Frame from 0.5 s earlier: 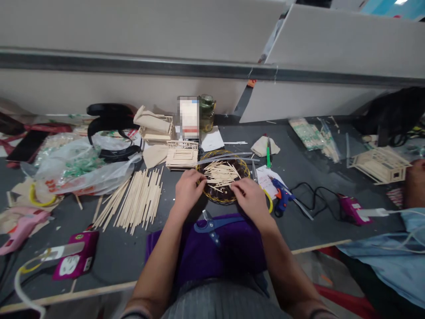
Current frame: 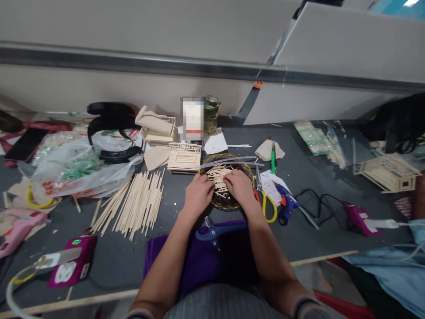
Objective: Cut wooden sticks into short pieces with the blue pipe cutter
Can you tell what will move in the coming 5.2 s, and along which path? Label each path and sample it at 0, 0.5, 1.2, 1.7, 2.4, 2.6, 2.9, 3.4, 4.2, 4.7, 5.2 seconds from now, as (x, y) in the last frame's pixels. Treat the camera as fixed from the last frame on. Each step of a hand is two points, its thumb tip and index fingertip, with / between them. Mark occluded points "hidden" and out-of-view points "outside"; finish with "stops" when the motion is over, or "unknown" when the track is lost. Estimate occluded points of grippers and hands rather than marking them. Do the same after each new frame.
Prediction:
blue pipe cutter: (215, 232) (215, 232) (215, 232) (215, 232) (215, 232) (215, 232) (215, 232) (215, 232) (233, 223) (224, 207) (222, 216)
short wooden stick piece: hidden hidden hidden hidden (221, 183) (222, 183) (221, 183) (206, 177) (199, 184) (210, 190) hidden
left hand: (214, 186)/(214, 190) (217, 191)/(218, 195) (222, 185)/(225, 187) (215, 184)/(218, 185) (218, 183)/(220, 181) (222, 185)/(223, 182) (221, 185)/(220, 185) (209, 178)/(206, 176) (202, 183)/(201, 184) (214, 194)/(213, 198) (213, 205)/(212, 209)
right hand: (225, 179)/(223, 182) (222, 178)/(221, 180) (224, 184)/(222, 187) (234, 189)/(230, 192) (223, 186)/(225, 187) (221, 185)/(222, 187) (220, 186)/(221, 190) (222, 267)/(225, 224) (235, 246)/(226, 219) (230, 220)/(227, 199) (229, 229)/(229, 205)

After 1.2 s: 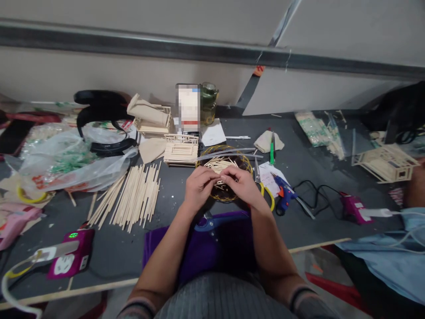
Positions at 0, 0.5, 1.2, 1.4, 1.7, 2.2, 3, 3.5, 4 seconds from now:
blue pipe cutter: (215, 223) (215, 223) (215, 223) (215, 223) (215, 223) (215, 223) (230, 215) (221, 199) (219, 208)
short wooden stick piece: hidden hidden (219, 175) (219, 175) (218, 175) (203, 169) (196, 176) (207, 183) hidden
left hand: (220, 177)/(222, 179) (212, 176)/(215, 177) (215, 176)/(217, 173) (219, 177)/(220, 174) (219, 177)/(217, 177) (206, 170)/(203, 168) (198, 176)/(197, 177) (211, 186)/(210, 190) (210, 198)/(209, 202)
right hand: (222, 176)/(220, 179) (232, 181)/(227, 184) (220, 178)/(222, 179) (218, 177)/(220, 179) (217, 178)/(218, 182) (219, 256)/(222, 216) (232, 237)/(223, 211) (227, 212)/(225, 191) (226, 220)/(226, 197)

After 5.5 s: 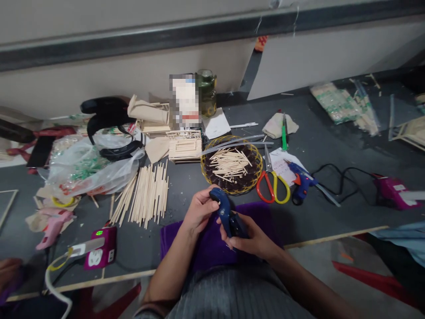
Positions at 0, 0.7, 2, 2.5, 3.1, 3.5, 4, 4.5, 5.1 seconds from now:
blue pipe cutter: (227, 214) (223, 245) (234, 215) (235, 224) (233, 221) (228, 215) (228, 204) (226, 226) (228, 232)
short wooden stick piece: hidden (217, 233) hidden hidden hidden hidden hidden (202, 182) (218, 187)
left hand: (219, 205)/(222, 198) (208, 244)/(218, 234) (227, 212)/(225, 207) (224, 220)/(225, 215) (222, 217)/(224, 212) (217, 206)/(222, 206) (216, 190)/(218, 184) (179, 171)/(203, 160) (198, 172)/(220, 165)
right hand: (227, 240)/(219, 224) (234, 250)/(218, 220) (228, 230)/(229, 227) (228, 232)/(231, 233) (223, 229)/(228, 232) (225, 227)/(223, 221) (239, 211)/(239, 194) (226, 241)/(228, 213) (221, 187)/(217, 188)

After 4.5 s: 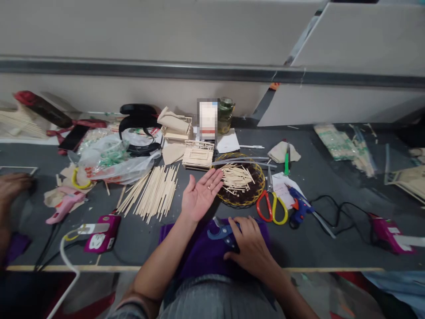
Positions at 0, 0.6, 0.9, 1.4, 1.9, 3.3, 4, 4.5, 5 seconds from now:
blue pipe cutter: (225, 233) (227, 235) (227, 235) (227, 235) (227, 235) (238, 232) (230, 213) stops
short wooden stick piece: (210, 187) (225, 193) (228, 202) (227, 199) (227, 195) (209, 191) (217, 200) (224, 208) (226, 208)
left hand: (192, 173)/(214, 169) (210, 176)/(230, 174) (210, 184)/(231, 188) (196, 233)/(198, 237) (228, 201)/(229, 197) (210, 191)/(210, 192) (221, 204)/(222, 207) (220, 206)/(224, 213) (224, 208)/(224, 212)
right hand: (222, 248)/(229, 221) (227, 194)/(223, 194) (235, 202)/(230, 205) (227, 201)/(227, 204) (227, 199)/(228, 202) (254, 257)/(237, 219) (236, 222)/(236, 203) (237, 224)/(235, 207) (238, 226)/(236, 207)

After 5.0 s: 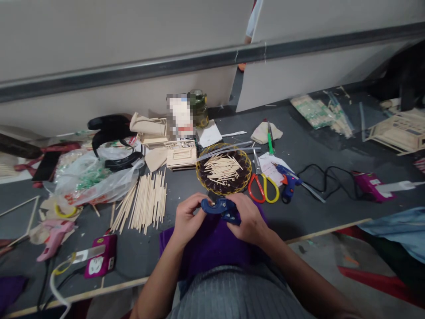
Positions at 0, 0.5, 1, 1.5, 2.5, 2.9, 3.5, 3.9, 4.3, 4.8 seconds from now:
blue pipe cutter: (222, 208) (222, 208) (221, 208) (223, 210) (223, 211) (223, 211) (224, 211) (223, 213) (208, 208) (213, 227)
short wooden stick piece: (212, 203) (213, 203) (212, 203) (215, 205) (214, 206) (215, 207) (216, 206) (205, 201) (197, 197) (188, 193)
left hand: (210, 203)/(212, 207) (211, 204)/(212, 206) (211, 204)/(211, 207) (211, 207)/(214, 209) (212, 208)/(213, 211) (212, 208)/(215, 211) (212, 209)/(215, 212) (213, 207)/(214, 212) (201, 204)/(200, 207) (189, 193)/(189, 195)
right hand: (231, 217)/(224, 199) (230, 216)/(223, 199) (230, 217)/(223, 200) (231, 218)/(224, 202) (229, 219)/(223, 202) (230, 219)/(224, 202) (230, 219)/(223, 204) (228, 223)/(221, 212) (216, 216)/(215, 214) (216, 245)/(217, 214)

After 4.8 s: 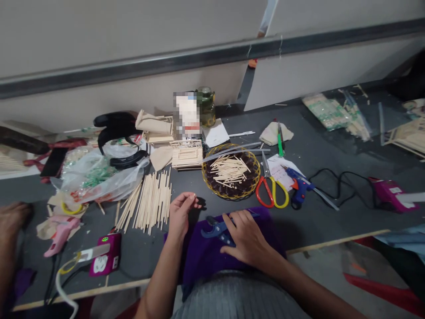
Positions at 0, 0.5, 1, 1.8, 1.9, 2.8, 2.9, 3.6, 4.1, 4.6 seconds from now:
blue pipe cutter: (219, 230) (221, 232) (221, 232) (221, 232) (221, 232) (221, 232) (221, 232) (234, 237) (214, 190) (214, 192)
short wooden stick piece: (195, 195) (196, 197) (193, 198) (199, 192) (198, 191) hidden hidden (191, 174) hidden hidden
left hand: (196, 195)/(195, 196) (198, 198)/(197, 198) (196, 199)/(193, 199) (199, 194)/(199, 190) (198, 193)/(197, 189) (195, 189)/(194, 195) (195, 189)/(194, 193) (193, 176)/(189, 175) (200, 183)/(199, 185) (201, 188)/(200, 185)
right hand: (221, 249)/(223, 218) (211, 199)/(208, 198) (209, 199)/(207, 199) (218, 205)/(212, 195) unknown

